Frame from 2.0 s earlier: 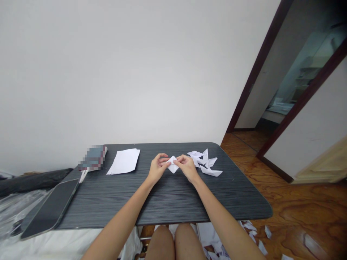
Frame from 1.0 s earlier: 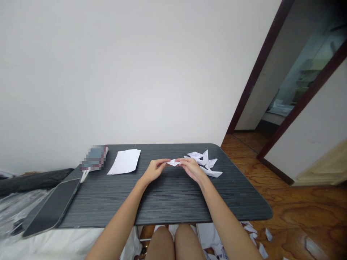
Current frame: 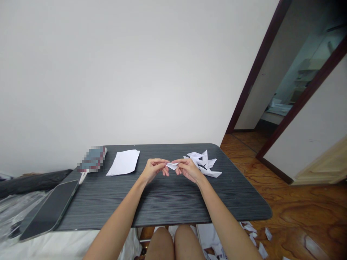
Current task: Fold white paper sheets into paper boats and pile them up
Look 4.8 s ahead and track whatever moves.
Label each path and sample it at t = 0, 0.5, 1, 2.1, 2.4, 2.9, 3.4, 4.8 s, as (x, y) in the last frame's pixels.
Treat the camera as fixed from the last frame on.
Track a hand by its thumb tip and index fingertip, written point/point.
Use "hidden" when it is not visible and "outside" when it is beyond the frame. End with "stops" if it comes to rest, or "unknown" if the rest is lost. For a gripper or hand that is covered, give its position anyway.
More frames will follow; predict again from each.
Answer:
left hand: (166, 164)/(170, 163) (167, 162)/(169, 163) (168, 165)/(171, 167) (171, 167)/(175, 162) (172, 167)/(175, 164) (172, 167)/(176, 167) (169, 165)/(170, 173) (171, 165)/(175, 163)

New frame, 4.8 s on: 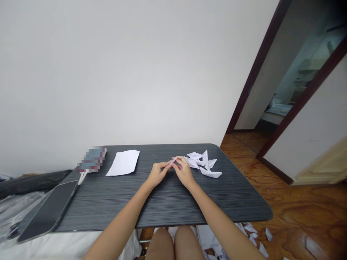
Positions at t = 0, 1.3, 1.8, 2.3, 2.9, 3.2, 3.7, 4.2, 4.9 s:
white folded paper boat: (173, 162) (172, 167) (171, 164) (172, 163) (173, 166) (170, 165) (169, 171) (170, 167) (171, 166)
left hand: (171, 166)/(175, 163) (170, 167)/(173, 162) (167, 162)/(170, 160) (172, 165)/(172, 164) (176, 170)/(175, 176) (171, 164)/(172, 175) (169, 164)/(168, 171) (171, 169)/(174, 165) (167, 165)/(171, 163)
right hand: (173, 164)/(170, 158) (173, 164)/(168, 164) (175, 161)/(171, 161) (173, 163)/(172, 163) (174, 161)/(174, 168) (171, 166)/(172, 169) (168, 169)/(170, 175) (172, 166)/(168, 166) (176, 162)/(172, 162)

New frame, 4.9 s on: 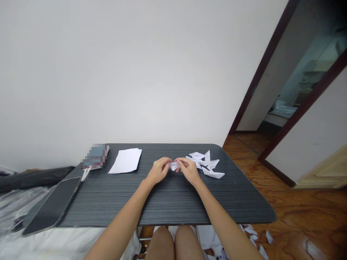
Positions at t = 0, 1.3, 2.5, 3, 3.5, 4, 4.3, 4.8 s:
white folded paper boat: (174, 165) (174, 164) (172, 165) (174, 164) (174, 159) (173, 163) (185, 159) (184, 159)
left hand: (170, 164)/(174, 162) (173, 167)/(173, 167) (173, 169)/(170, 171) (168, 162)/(172, 165) (167, 162)/(169, 166) (165, 161)/(165, 168) (145, 155)/(145, 153) (135, 163)/(137, 156)
right hand: (178, 161)/(175, 161) (177, 167)/(177, 167) (174, 167)/(175, 164) (179, 162)/(177, 165) (180, 162)/(176, 158) (180, 164)/(175, 159) (192, 158)/(187, 154) (189, 160)/(183, 158)

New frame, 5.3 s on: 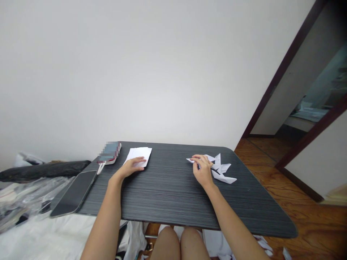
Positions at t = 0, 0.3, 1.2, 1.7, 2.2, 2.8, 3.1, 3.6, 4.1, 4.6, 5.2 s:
white paper sheet: (138, 157) (139, 156) (182, 161) (183, 165) (187, 165) (185, 166) (189, 160) (190, 150) (189, 150) stops
white paper sheet: hidden (139, 157) (182, 161) (182, 165) (184, 165) (185, 166) (189, 160) (190, 150) (189, 150) stops
left hand: (144, 169)/(147, 161) (143, 162)/(145, 161) (180, 157)/(179, 158) (181, 157)/(180, 158) (183, 159)/(184, 159) (184, 161)/(185, 159) (189, 175)/(191, 160) (184, 163)/(188, 158) (186, 165)/(188, 156) (187, 166)/(186, 156) (185, 166)/(184, 156)
right hand: (196, 162)/(190, 161) (195, 163)/(189, 161) (189, 157)/(183, 153) (188, 158)/(189, 158) (193, 155)/(192, 155) (193, 155)/(191, 156) (199, 154)/(197, 157) (188, 158)/(187, 156) (185, 160)/(184, 157) stops

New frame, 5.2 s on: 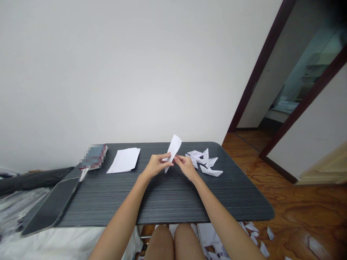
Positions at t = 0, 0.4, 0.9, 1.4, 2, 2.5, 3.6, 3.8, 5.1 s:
white paper sheet: (173, 150) (174, 150) (175, 154) (172, 154) (172, 154) (174, 156) (172, 159) (171, 159) (172, 168)
white paper sheet: (173, 150) (174, 150) (176, 154) (172, 154) (164, 150) (125, 152) (123, 159) stops
left hand: (173, 165)/(172, 154) (173, 165)/(172, 155) (172, 164)/(174, 158) (163, 153)/(167, 153) (160, 151)/(161, 155) (126, 159)/(123, 155) (154, 146)/(166, 152) (159, 149)/(167, 152) (169, 158)/(170, 151)
right hand: (175, 158)/(170, 154) (175, 158)/(170, 154) (176, 158)/(172, 154) (179, 156)/(177, 151) (180, 154)/(178, 151) (182, 154)/(178, 153) (182, 157)/(177, 153) (183, 157)/(177, 153) (176, 157)/(178, 157)

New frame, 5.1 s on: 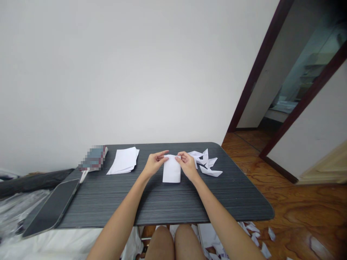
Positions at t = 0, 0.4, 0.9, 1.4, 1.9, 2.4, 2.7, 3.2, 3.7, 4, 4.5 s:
white paper sheet: (172, 169) (172, 169) (164, 154) (171, 162) (173, 163) (173, 165) (174, 166) (174, 166) (173, 170) (174, 171) (166, 178)
left hand: (168, 159)/(169, 151) (168, 159)/(169, 152) (166, 161)/(166, 154) (171, 173)/(172, 173) (165, 154)/(166, 152) (165, 156)/(166, 153) (166, 157)/(167, 153) (166, 157)/(167, 154) (166, 159)/(166, 159) (166, 161)/(167, 160) (169, 163)/(169, 165)
right hand: (176, 158)/(177, 157) (176, 158)/(177, 156) (173, 166)/(172, 152) (174, 163)/(176, 149) (175, 161)/(178, 147) (176, 158)/(175, 153) (178, 157)/(175, 156) (178, 157)/(175, 156) (178, 157)/(175, 160) (178, 156)/(175, 160) (168, 168)/(170, 174)

